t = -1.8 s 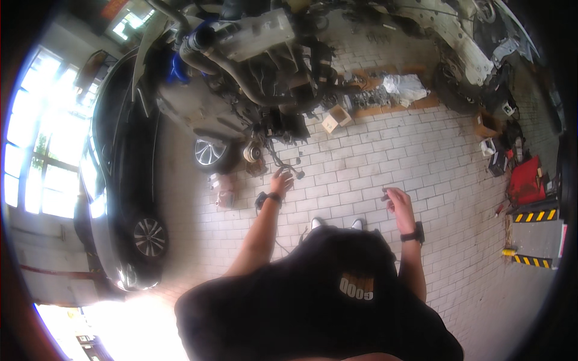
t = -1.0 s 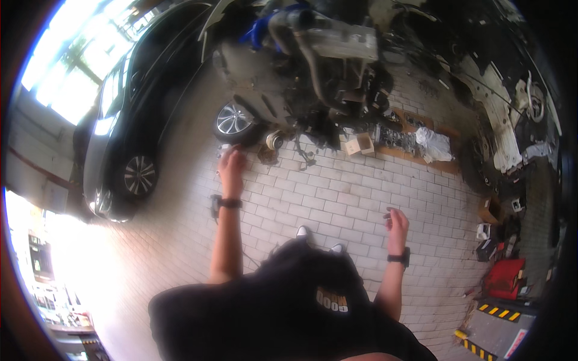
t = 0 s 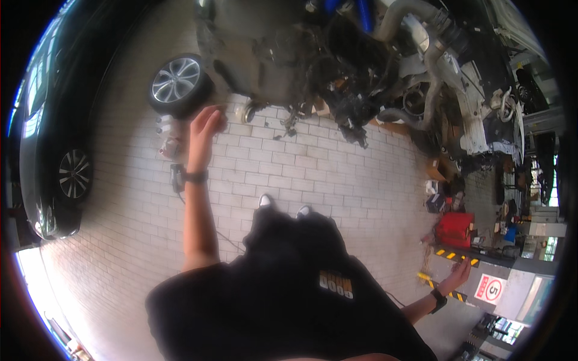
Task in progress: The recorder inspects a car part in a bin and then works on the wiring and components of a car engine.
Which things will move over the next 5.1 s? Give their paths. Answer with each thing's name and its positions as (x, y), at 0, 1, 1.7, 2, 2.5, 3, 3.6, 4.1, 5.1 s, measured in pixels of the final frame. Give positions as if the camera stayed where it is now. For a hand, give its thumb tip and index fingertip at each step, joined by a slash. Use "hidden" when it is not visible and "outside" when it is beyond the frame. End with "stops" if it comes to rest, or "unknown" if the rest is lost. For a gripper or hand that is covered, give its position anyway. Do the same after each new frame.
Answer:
small dark metal socket: (390, 183) (374, 155) (353, 146) (354, 149) (357, 149) (358, 150) (366, 153) (364, 153) (363, 144)
left hand: (218, 113)/(225, 108) (321, 132)/(322, 116) (311, 118)/(311, 113) (308, 120)/(309, 115) (316, 121)/(314, 118) (315, 121)/(313, 105) (344, 139)/(333, 115) (341, 138)/(332, 117) (338, 131)/(332, 109)
right hand: (467, 260)/(465, 255) (365, 153)/(372, 139) (349, 156)/(352, 147) (351, 157)/(354, 148) (354, 155)/(358, 151) (356, 155)/(360, 150) (363, 156)/(365, 151) (362, 157)/(365, 151) (361, 148)/(362, 143)

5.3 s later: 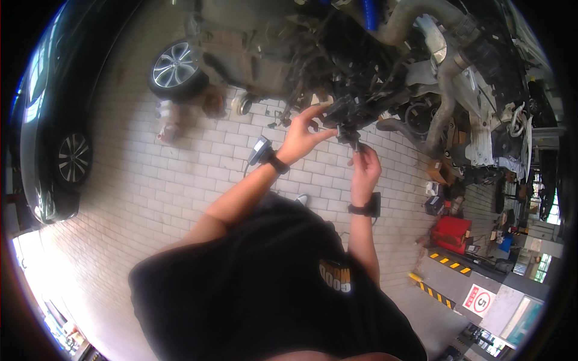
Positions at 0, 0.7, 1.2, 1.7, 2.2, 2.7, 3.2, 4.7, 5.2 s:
small dark metal socket: (358, 147) (356, 156) (356, 165) (383, 195) (390, 215) (352, 185) (311, 156) (289, 144) (288, 146)
slim silver metal socket: hidden hidden hidden hidden hidden (250, 55) (250, 36) hidden (269, 62)
left hand: (332, 132)/(328, 107) (330, 141)/(325, 112) (314, 145)/(312, 122) (254, 82)/(257, 77) (253, 53)/(242, 43) (261, 60)/(257, 47) (249, 42)/(248, 29) (247, 71)/(248, 49) (271, 72)/(265, 53)
right hand: (357, 153)/(358, 147) (355, 161)/(360, 153) (355, 171)/(361, 162) (385, 201)/(391, 192) (393, 219)/(397, 212) (355, 189)/(359, 182) (316, 162)/(316, 156) (294, 148)/(292, 143) (294, 150)/(293, 146)

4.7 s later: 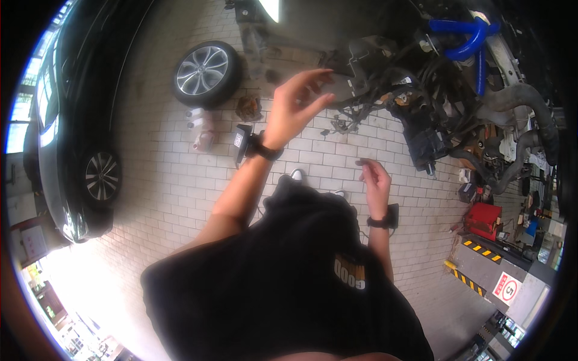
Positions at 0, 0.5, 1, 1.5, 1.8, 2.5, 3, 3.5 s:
small dark metal socket: (360, 162) (360, 164) (367, 168) (367, 165) (369, 165) (368, 168) (404, 217) (430, 281)
slim silver metal socket: hidden (358, 91) (366, 90) (366, 73) hidden hidden hidden (459, 226)
left hand: (330, 97)/(328, 72) (359, 102)/(353, 81) (362, 101)/(357, 82) (359, 82)/(354, 75) (352, 76)/(347, 58) (312, 70)/(318, 45) (383, 138)/(362, 145) (450, 236)/(458, 227)
right hand: (366, 167)/(363, 162) (366, 169)/(363, 164) (373, 172)/(371, 167) (373, 169)/(370, 164) (376, 169)/(373, 163) (373, 172)/(371, 168) (407, 221)/(407, 216) (430, 286)/(431, 282)

